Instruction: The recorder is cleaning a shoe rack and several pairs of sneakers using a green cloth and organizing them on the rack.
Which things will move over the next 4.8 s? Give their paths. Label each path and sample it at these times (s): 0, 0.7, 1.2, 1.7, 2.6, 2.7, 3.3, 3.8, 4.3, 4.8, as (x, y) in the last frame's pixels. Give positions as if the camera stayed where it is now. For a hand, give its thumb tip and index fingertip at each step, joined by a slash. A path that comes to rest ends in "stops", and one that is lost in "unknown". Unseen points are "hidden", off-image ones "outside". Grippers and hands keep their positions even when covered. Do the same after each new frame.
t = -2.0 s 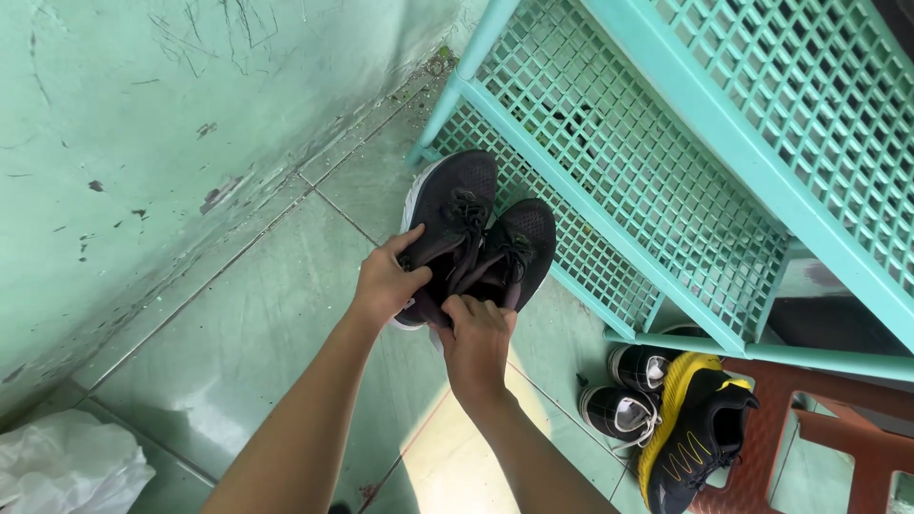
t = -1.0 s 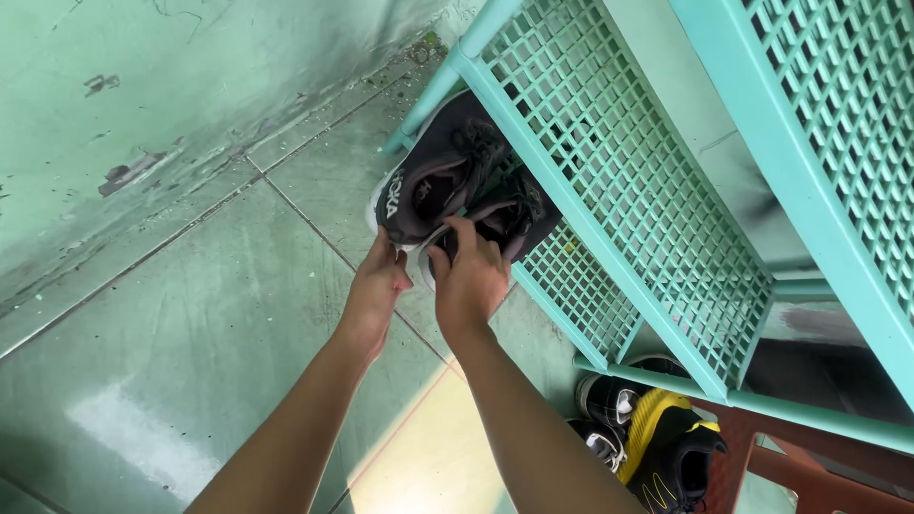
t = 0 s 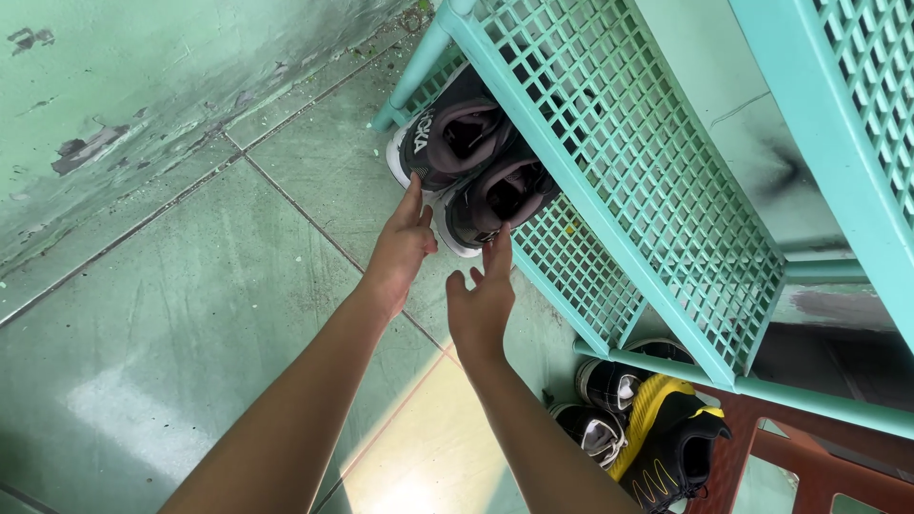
black Hoka sneaker: (451, 131) (464, 132) (510, 164) stops
black Hoka sneaker: (503, 193) (510, 188) (535, 219) stops
black and yellow sneaker: (671, 445) (671, 445) (671, 445) (671, 445) (671, 445) (697, 459) outside outside hidden hidden
left hand: (431, 246)/(413, 175) (428, 250)/(425, 173) (452, 289)/(450, 225) (506, 471)/(518, 420) (577, 454)/(589, 421) (592, 447)/(608, 413) (646, 478)/(654, 440) outside unknown
right hand: (459, 274)/(513, 224) (430, 290)/(470, 225) (451, 339)/(498, 275) (553, 504)/(594, 452) (647, 506)/(700, 478) (653, 499)/(711, 474) outside outside unknown

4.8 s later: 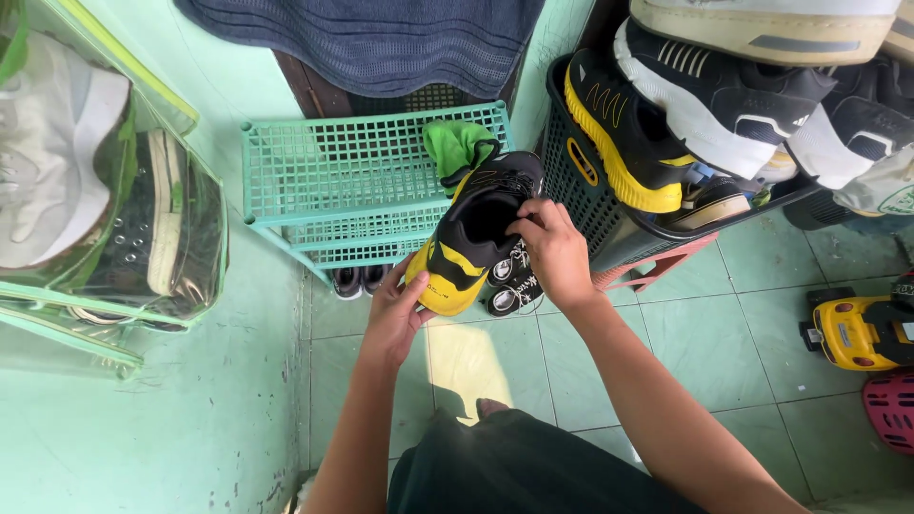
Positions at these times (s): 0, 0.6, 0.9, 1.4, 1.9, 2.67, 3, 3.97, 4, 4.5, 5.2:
black and yellow sneaker: (476, 231) (535, 193) (570, 182) (523, 161) (503, 150) (496, 159) (489, 169) (509, 148) stops
green cloth with dark trim: (457, 150) (457, 150) (457, 150) (457, 150) (446, 155) (416, 164) (407, 155) (410, 162) stops
white sneaker with tan sole: (757, 26) (757, 26) (757, 26) (757, 26) (757, 26) (757, 26) (757, 26) (757, 26) (757, 26) (794, 1) outside
white sneaker with tan sole: (900, 31) (900, 31) (900, 31) (900, 31) (900, 31) (900, 31) (900, 31) (900, 31) (900, 31) (900, 31) outside
left hand: (423, 274)/(422, 254) (503, 277)/(483, 243) (583, 212)/(542, 179) (514, 188)/(492, 163) (465, 146)/(456, 140) (400, 158)/(403, 141) (426, 162)/(424, 140) outside outside outside outside
right hand: (529, 240)/(512, 235) (579, 224)/(604, 167) (630, 215)/(649, 150) (592, 179)/(598, 114) (535, 142)/(534, 97) (523, 140)/(522, 102) (514, 151)/(520, 115) outside outside outside outside

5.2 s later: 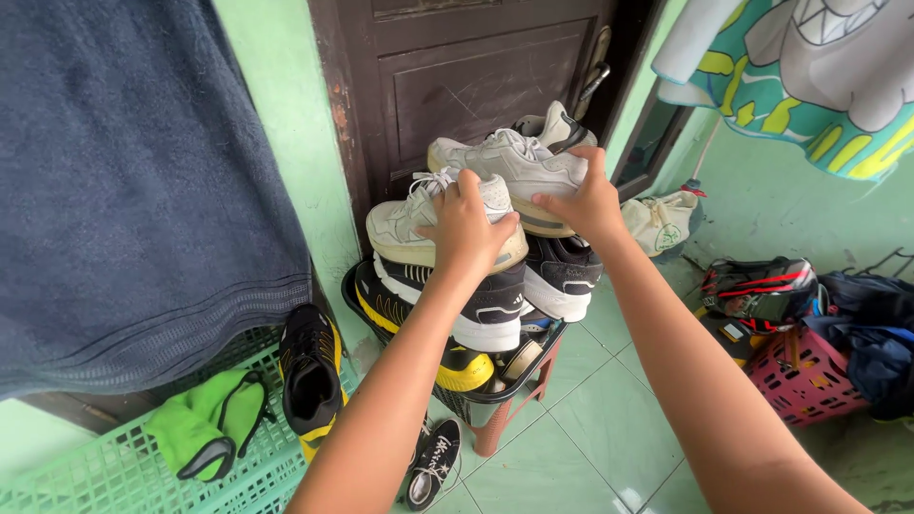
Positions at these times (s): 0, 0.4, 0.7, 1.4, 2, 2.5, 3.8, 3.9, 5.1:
white sneaker with tan sole: (440, 224) (442, 224) (438, 220) (435, 211) (363, 229) (210, 336) outside outside outside
white sneaker with tan sole: (517, 174) (522, 182) (524, 183) (519, 163) (461, 151) (325, 223) (272, 441) (259, 444) (231, 453)
left hand: (516, 220)/(478, 186) (500, 221)/(465, 191) (482, 223)/(444, 197) (481, 228)/(442, 195) (420, 266)/(376, 232) (288, 388)/(223, 368) outside outside outside
right hand: (533, 200)/(573, 154) (535, 204)/(587, 166) (537, 213)/(591, 178) (533, 216)/(587, 190) (484, 228)/(543, 203) (330, 325)/(392, 287) outside outside (235, 469)/(236, 420)

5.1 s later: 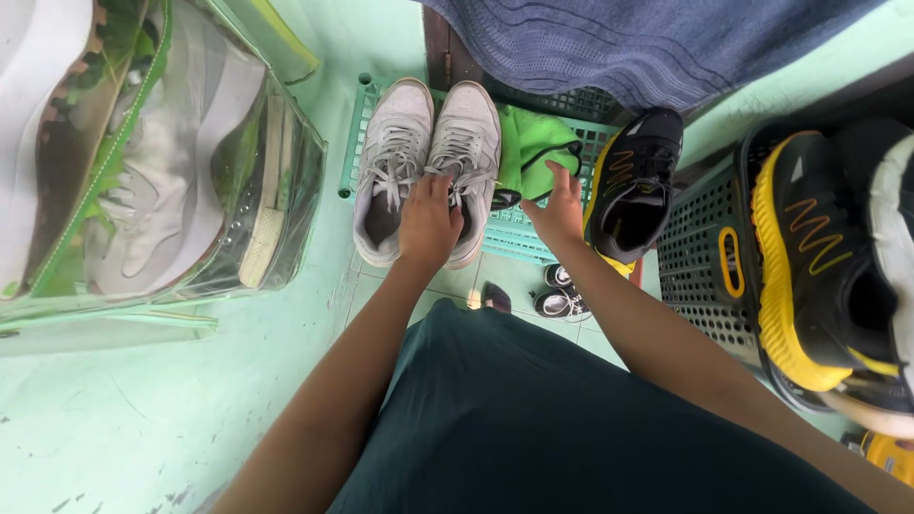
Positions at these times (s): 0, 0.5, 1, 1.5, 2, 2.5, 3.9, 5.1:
green cloth with dark trim: (536, 153) (531, 133) (508, 124) (538, 107) (513, 110) (469, 119) (435, 122) (491, 109)
white sneaker with tan sole: (463, 164) (455, 143) (432, 146) (441, 148) (439, 142) (447, 161) (447, 171) (449, 139)
left hand: (457, 211)/(450, 181) (463, 206)/(446, 171) (433, 175)/(427, 166) (435, 175)/(437, 166) (421, 171)/(407, 165) (417, 171)/(418, 159) (410, 174)/(407, 146) (398, 127)/(398, 120)
right hand: (524, 207)/(549, 164) (507, 172)/(564, 135) (497, 154)/(535, 156) (556, 121)/(576, 106) (534, 124)/(543, 111) (461, 173)/(445, 145) (459, 147)/(436, 117) (490, 121)/(489, 85)

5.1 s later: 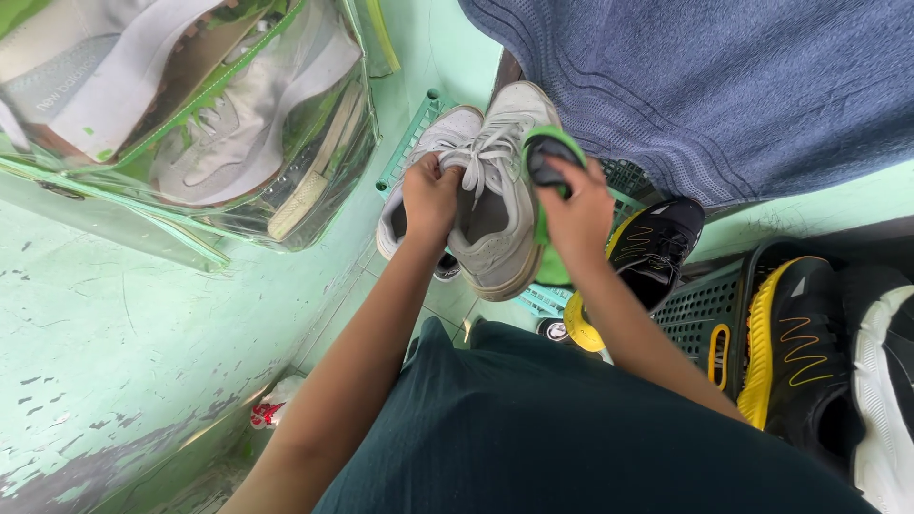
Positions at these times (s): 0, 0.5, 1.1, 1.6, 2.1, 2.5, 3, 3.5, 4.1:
green cloth with dark trim: (551, 174) (573, 161) (554, 153) (538, 141) (575, 186) (579, 171) (566, 194) (588, 189) (581, 241)
white sneaker with tan sole: (498, 190) (510, 199) (505, 204) (506, 198) (512, 167) (511, 182) (507, 181) (510, 165) (560, 167)
left hand: (460, 166)/(460, 161) (495, 194)/(512, 178) (487, 192)/(500, 180) (469, 191)/(491, 169) (463, 160)/(467, 138) (463, 160)/(463, 144) (470, 146)/(463, 136) (467, 145)/(463, 129) (503, 166)/(496, 144)
right hand: (541, 185)/(549, 157) (561, 157)/(565, 131) (517, 148)/(502, 147) (533, 150)/(511, 139) (578, 164)/(587, 153) (579, 159)/(583, 133) (566, 186)/(567, 161) (514, 237)/(587, 167) (601, 206)/(627, 179)

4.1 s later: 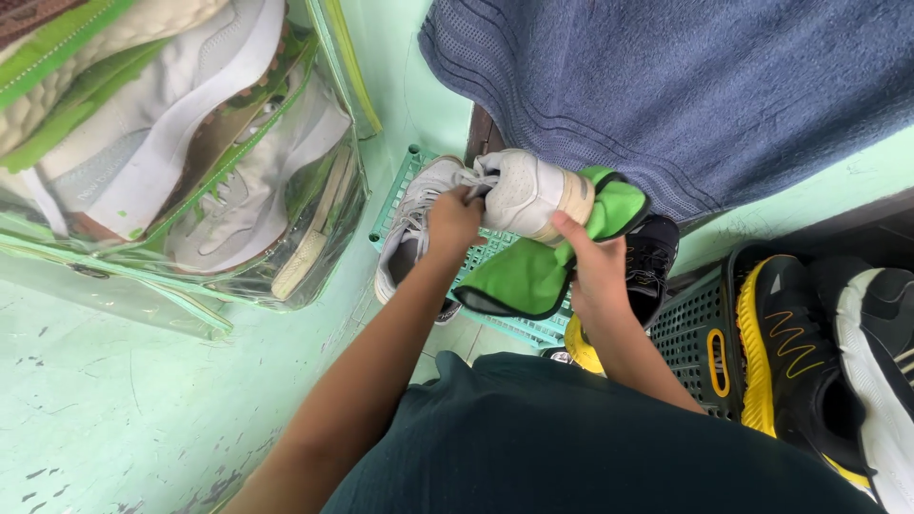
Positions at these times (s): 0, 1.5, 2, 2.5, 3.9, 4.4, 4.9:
green cloth with dark trim: (550, 254) (562, 169) (553, 209) (547, 233) (603, 305) (572, 325) (558, 304)
white sneaker with tan sole: (526, 196) (502, 226) (510, 210) (521, 194) (535, 232) (521, 228) (506, 238)
left hand: (474, 203)/(465, 186) (509, 171)/(510, 176) (499, 159)/(500, 166) (495, 150)/(497, 156) (546, 221)/(546, 213) (513, 275)/(519, 267) (488, 290)/(489, 286)
right hand: (558, 218)/(580, 193) (552, 224)/(550, 179) (548, 245)/(543, 202) (539, 266)/(536, 233) (598, 220)/(599, 232) (558, 270)/(560, 285) (543, 263)/(549, 270)

